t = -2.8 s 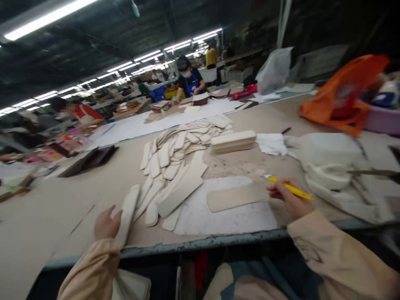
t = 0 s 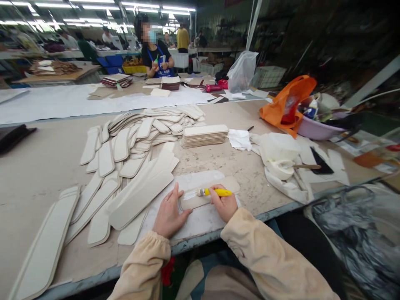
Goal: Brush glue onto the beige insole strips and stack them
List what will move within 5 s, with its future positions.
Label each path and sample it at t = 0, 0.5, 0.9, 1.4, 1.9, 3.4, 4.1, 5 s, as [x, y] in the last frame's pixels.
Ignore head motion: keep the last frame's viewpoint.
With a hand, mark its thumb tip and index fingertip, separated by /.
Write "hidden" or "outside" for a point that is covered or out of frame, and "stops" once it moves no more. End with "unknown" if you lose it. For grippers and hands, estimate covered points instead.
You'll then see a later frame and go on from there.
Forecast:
yellow-handled glue brush: [214, 193] [251, 185] [205, 201] [244, 187] [219, 206] [240, 197] [222, 204] [241, 201]
right hand: [211, 190]/[209, 192] [247, 180]/[246, 183] [202, 197]/[201, 201] [241, 183]/[239, 187] [214, 205]/[212, 203] [236, 195]/[233, 194] [220, 203]/[218, 202] [237, 197]/[233, 195]

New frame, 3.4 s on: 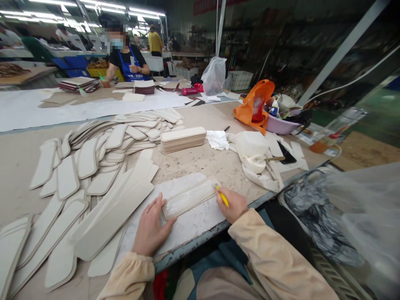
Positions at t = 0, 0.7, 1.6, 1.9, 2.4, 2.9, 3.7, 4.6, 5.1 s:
yellow-handled glue brush: [222, 197] [206, 207] [223, 200] [196, 220] [186, 207] [201, 204] [218, 208] [237, 193] [237, 194]
cream insole cover strip: [115, 219] [115, 219] [115, 219] [115, 219] [115, 219] [115, 219] [115, 219] [125, 206] [211, 236]
left hand: [173, 216]/[161, 192] [173, 216]/[162, 193] [173, 217]/[162, 194] [173, 217]/[161, 193] [173, 218]/[159, 193] [173, 217]/[160, 193] [170, 219]/[164, 199] [116, 214]/[113, 214] [190, 238]/[188, 240]
right hand: [218, 195]/[216, 194] [204, 206]/[202, 205] [219, 197]/[216, 196] [192, 220]/[188, 217] [183, 204]/[181, 208] [196, 202]/[195, 206] [211, 210]/[207, 206] [233, 197]/[229, 190] unknown

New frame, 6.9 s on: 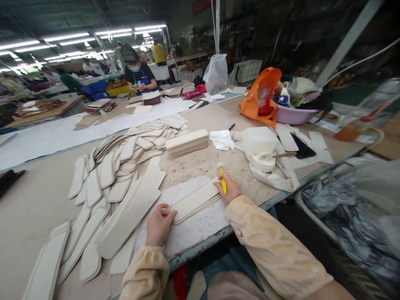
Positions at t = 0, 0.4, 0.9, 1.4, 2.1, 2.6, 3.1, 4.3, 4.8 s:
yellow-handled glue brush: [223, 181] [224, 179] [213, 194] [226, 181] [231, 169] [237, 168] [240, 167] [238, 168] [235, 172]
beige insole base strip: [196, 205] [196, 205] [196, 205] [196, 205] [197, 196] [222, 215] [231, 216] [232, 216] [233, 221]
cream insole cover strip: [195, 201] [196, 201] [196, 200] [197, 200] [198, 195] [229, 215] [240, 215] [235, 214] [234, 220]
left hand: [176, 209]/[170, 206] [177, 209]/[171, 207] [177, 209]/[172, 207] [176, 209]/[172, 206] [178, 208]/[172, 196] [220, 215]/[217, 216] [230, 214]/[226, 210] [241, 247]/[241, 241] [234, 239]/[242, 235]
right hand: [217, 183]/[219, 180] [218, 182]/[219, 178] [209, 200]/[209, 196] [219, 187]/[221, 183] [218, 180]/[229, 172] [224, 172]/[233, 169] [229, 171]/[236, 168] [227, 171]/[234, 169] [226, 175]/[233, 172]

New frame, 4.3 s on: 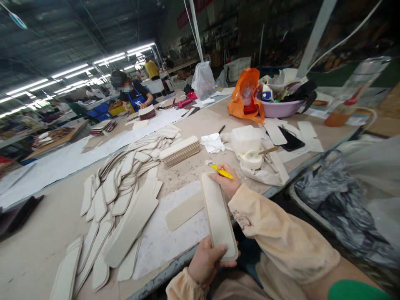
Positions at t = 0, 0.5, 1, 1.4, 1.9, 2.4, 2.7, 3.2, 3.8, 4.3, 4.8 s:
yellow-handled glue brush: [221, 171] [218, 174] [216, 183] [222, 177] [217, 179] [224, 182] [213, 192] [177, 214] [216, 187] [182, 214] [218, 188]
beige insole base strip: [219, 217] [216, 223] [202, 242] [104, 293] outside [51, 293] stops
cream insole cover strip: [218, 215] [215, 221] [202, 241] [101, 293] outside [53, 291] stops
left hand: [228, 245]/[231, 239] [218, 239]/[229, 234] [202, 236]/[210, 233] [100, 282]/[113, 265] [51, 284]/[46, 289] [165, 238]/[168, 228] [171, 236]/[174, 228] [169, 235]/[173, 233] stops
right hand: [210, 174]/[218, 172] [209, 179]/[218, 175] [205, 186]/[212, 180] [209, 181]/[218, 173] [210, 180]/[215, 179] [222, 179]/[222, 180] [208, 191]/[209, 192] [174, 211]/[176, 214] [212, 185]/[214, 188] [179, 211]/[181, 215] [214, 188]/[215, 190]

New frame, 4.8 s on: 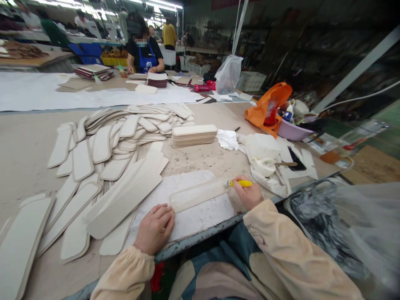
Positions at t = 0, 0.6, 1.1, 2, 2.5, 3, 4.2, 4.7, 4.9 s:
yellow-handled glue brush: [238, 183] [193, 209] [215, 193] [215, 212] [210, 203] [228, 196] [237, 193] [212, 219] [234, 205]
left hand: [173, 217]/[177, 214] [171, 218]/[177, 212] [170, 218]/[177, 213] [172, 217]/[177, 213] [172, 217]/[177, 213] [172, 217]/[177, 213] [172, 217]/[176, 214] [171, 218]/[177, 215] [161, 212]/[164, 204]
right hand: [234, 181]/[232, 184] [186, 210]/[184, 214] [211, 190]/[211, 195] [212, 212]/[210, 212] [208, 207]/[207, 206] [223, 194]/[221, 198] [232, 191]/[229, 195] [209, 219]/[204, 217] [229, 204]/[225, 201]

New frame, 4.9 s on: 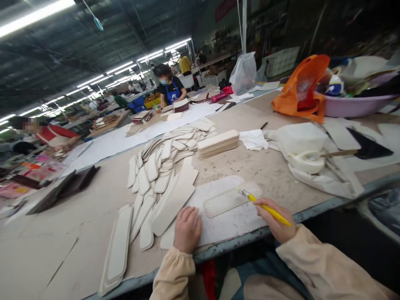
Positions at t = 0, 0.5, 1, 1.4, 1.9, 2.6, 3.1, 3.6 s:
yellow-handled glue brush: [265, 208] [278, 201] [286, 197] [274, 206] [272, 186] [258, 180] stops
cream insole cover strip: [173, 207] [176, 201] [177, 203] [249, 232] [237, 201] [228, 196] stops
left hand: [197, 216]/[198, 209] [174, 209]/[168, 204] [174, 210]/[173, 211] [236, 241]/[235, 246] [210, 213]/[205, 209] [207, 206]/[202, 201] stops
right hand: [258, 207]/[254, 205] [273, 201]/[269, 199] [280, 200]/[275, 196] [263, 214]/[272, 210] [260, 188]/[268, 188] [250, 183]/[254, 182] [252, 185]/[254, 183] [254, 185]/[254, 183]

